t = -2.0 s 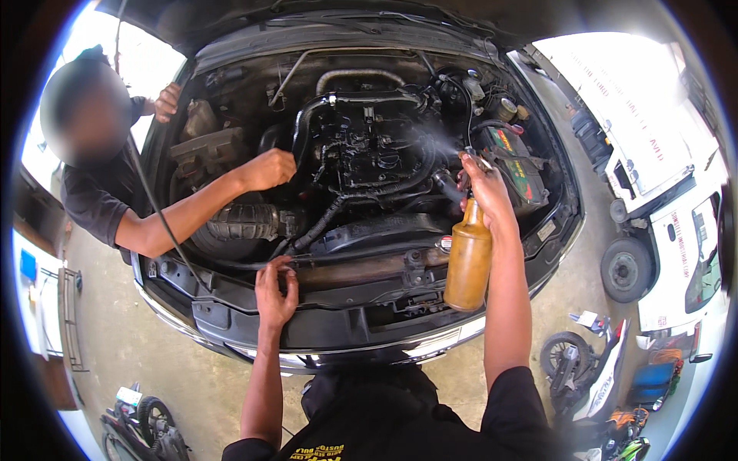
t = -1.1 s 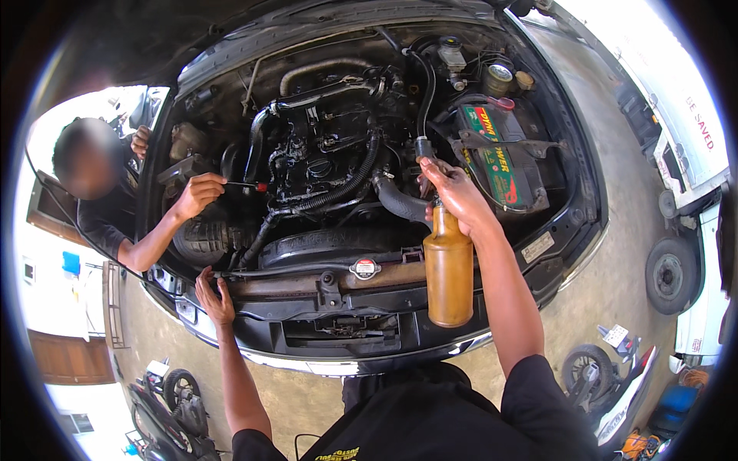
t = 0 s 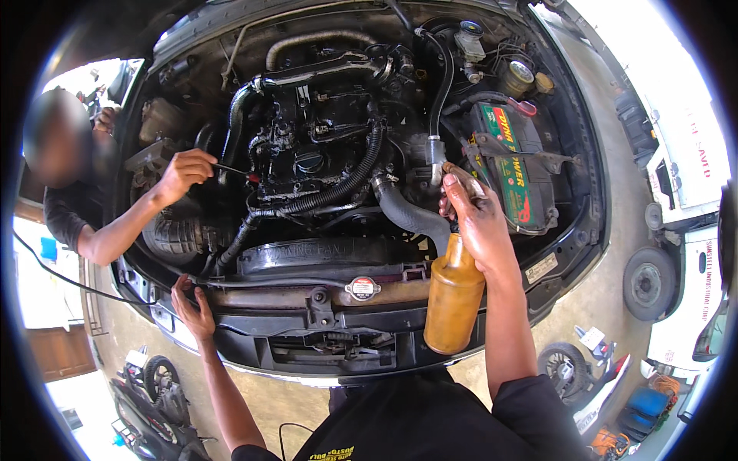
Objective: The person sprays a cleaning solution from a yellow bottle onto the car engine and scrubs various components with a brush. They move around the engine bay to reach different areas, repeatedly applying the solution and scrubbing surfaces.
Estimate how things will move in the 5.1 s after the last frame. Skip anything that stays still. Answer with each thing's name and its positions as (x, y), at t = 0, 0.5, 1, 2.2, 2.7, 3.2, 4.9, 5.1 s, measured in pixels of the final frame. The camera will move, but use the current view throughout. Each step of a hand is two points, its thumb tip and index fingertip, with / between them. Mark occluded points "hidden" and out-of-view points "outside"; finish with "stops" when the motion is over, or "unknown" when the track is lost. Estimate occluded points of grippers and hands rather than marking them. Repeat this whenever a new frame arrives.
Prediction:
yellow spray bottle: (454, 294) (443, 272) (438, 263) (339, 160) (330, 150) (340, 147) (319, 167) (296, 190)
left hand: (197, 287)/(185, 275) (198, 290)/(186, 279) (331, 240)/(315, 197) (403, 98)/(383, 99) (392, 96)/(373, 101) (401, 110)/(381, 114) (381, 115)/(359, 120) (359, 124)/(338, 135)
right hand: (442, 179)/(436, 187) (421, 151)/(420, 160) (412, 139)/(408, 146) (524, 231)/(518, 225) (487, 243)/(491, 234) (491, 238)/(493, 230) (487, 239)/(490, 235) (487, 236)/(490, 236)

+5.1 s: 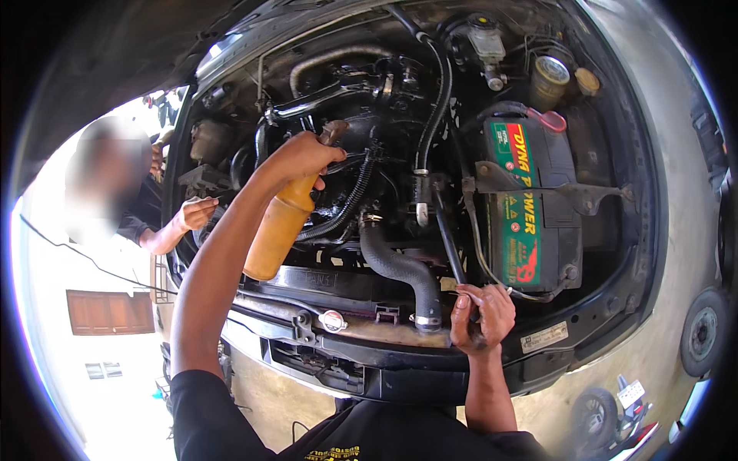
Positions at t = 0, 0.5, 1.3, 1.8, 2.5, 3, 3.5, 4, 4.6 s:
yellow spray bottle: (281, 224) (248, 246) (236, 286) (223, 291) (239, 297) (240, 291) (244, 304) (266, 318) (298, 333)
left hand: (344, 156)/(326, 167) (290, 183)/(285, 187) (256, 238)/(255, 231) (244, 240)/(250, 220) (258, 248)/(254, 249) (258, 241)/(253, 246) (249, 235)/(249, 241) (263, 251)/(269, 245) (294, 269)/(257, 227)
right hand: (462, 292)/(465, 293) (459, 275)/(459, 274) (405, 264)/(413, 251) outside (465, 345)/(465, 334) (475, 330)/(470, 318) (473, 329)/(467, 318) (464, 332)/(459, 325) (288, 313)/(300, 284)

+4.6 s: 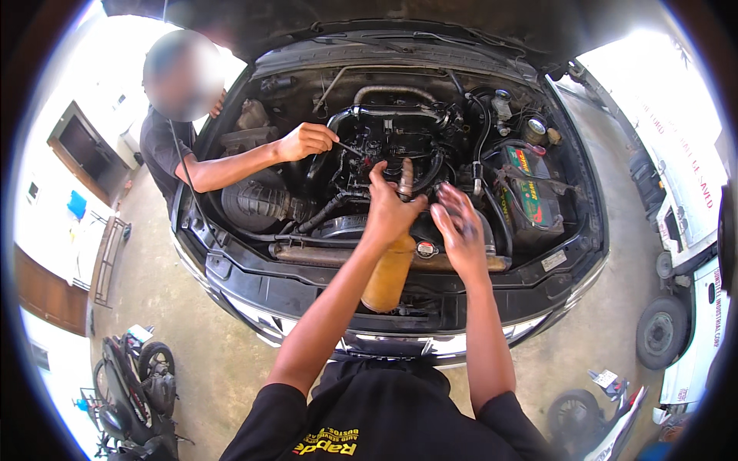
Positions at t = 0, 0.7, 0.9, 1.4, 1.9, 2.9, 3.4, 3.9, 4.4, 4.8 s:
black brush with red collar: (356, 153) (356, 153) (356, 153) (359, 177) (358, 162) (348, 154) (353, 157) (339, 160) (363, 167) (340, 159)
left hand: (421, 193)/(384, 164) (347, 255)/(346, 237) (342, 259)/(343, 245) (352, 199)/(354, 183) (354, 175)/(350, 177) (345, 164)/(342, 165) (350, 169)/(345, 170) (339, 172)/(339, 171) (345, 173)/(343, 173) (336, 173)/(332, 172)
right hand: (437, 207)/(441, 193) (398, 182)/(399, 180) (394, 182)/(396, 179) (393, 185)/(399, 175) (385, 186)/(393, 179) (385, 186)/(390, 180) (382, 187)/(387, 179) (378, 185)/(385, 176) stops

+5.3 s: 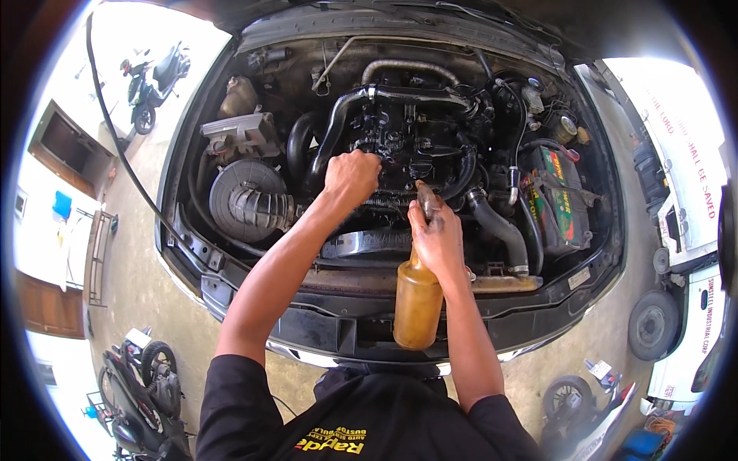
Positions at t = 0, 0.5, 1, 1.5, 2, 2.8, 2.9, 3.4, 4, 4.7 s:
yellow spray bottle: (417, 296) (416, 297) (417, 297) (419, 298) (454, 327) (477, 317) (478, 311) (483, 307) (492, 265) (503, 255)
black brush with red collar: (383, 157) (374, 153) (354, 154) (382, 178) (366, 186) (368, 165) (370, 161) (385, 150) (423, 140) (447, 143)
left hand: (360, 173)/(357, 171) (361, 162)/(360, 161) (356, 157)/(352, 159) (363, 184)/(363, 179) (359, 195)/(357, 187) (369, 172)/(364, 170) (368, 171)/(364, 169) (377, 155)/(372, 152) (407, 141)/(406, 139) (429, 143)/(428, 139)
right hand: (414, 203)/(418, 185) (407, 207)/(411, 184) (406, 204)/(412, 197) (409, 205)/(416, 187) (448, 227)/(450, 213) (471, 223)/(476, 219) (471, 223)/(476, 220) (468, 211)/(476, 207) (475, 177)/(484, 169) (493, 160)/(494, 155)

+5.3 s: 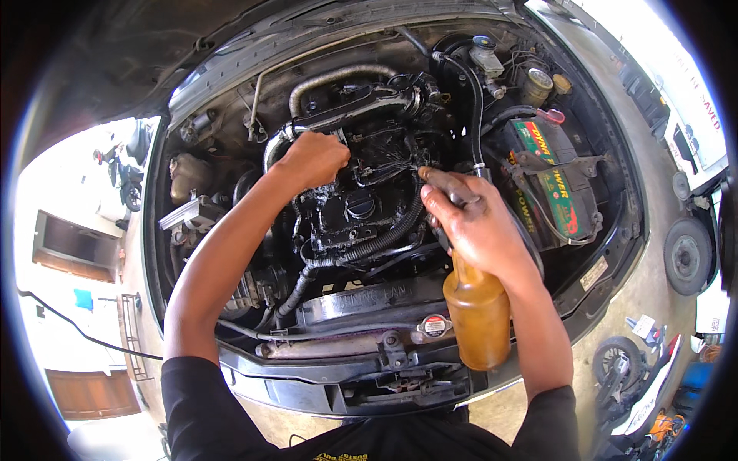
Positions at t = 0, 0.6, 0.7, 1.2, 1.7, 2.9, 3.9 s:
yellow spray bottle: (477, 309) (471, 302) (470, 293) (482, 298) (481, 301) (481, 290) (440, 365)
black brush with red collar: (381, 161) (368, 165) (349, 148) (369, 164) (372, 165) (340, 167) (306, 213)
left hand: (328, 163)/(329, 163) (346, 164)/(344, 163) (341, 158)/(340, 154) (349, 161)/(350, 156) (349, 164)/(345, 161) (323, 173)/(324, 167) (295, 233)/(294, 232)
right hand: (423, 193)/(426, 179) (416, 184)/(421, 167) (421, 183)/(427, 167) (435, 185)/(439, 167) (432, 185)/(436, 173) (440, 167)/(434, 163) (374, 251)/(384, 227)

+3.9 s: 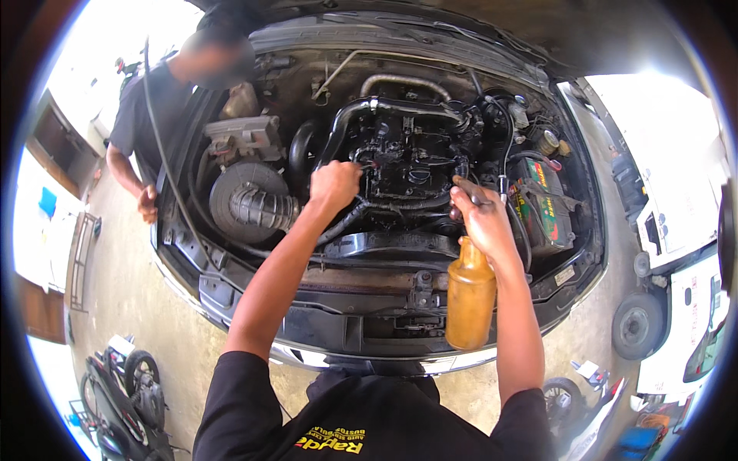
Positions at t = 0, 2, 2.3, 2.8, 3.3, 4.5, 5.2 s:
yellow spray bottle: (470, 294) (424, 229) (418, 241) (417, 264) (416, 267) (344, 415) (129, 365)
black brush with red collar: (369, 166) (348, 192) (341, 186) (346, 177) (334, 184) (294, 361) (101, 344)
left hand: (354, 178)/(350, 178) (340, 212)/(337, 202) (336, 210)/(333, 203) (340, 200)/(338, 193) (327, 201)/(326, 203) (294, 410)/(292, 400) (114, 386)/(114, 379)
right hand: (452, 190)/(453, 183) (387, 143)/(393, 156) (382, 158)/(385, 166) (378, 179)/(384, 189) (384, 179)/(391, 190) (360, 378)/(348, 350) (117, 330)/(120, 320)

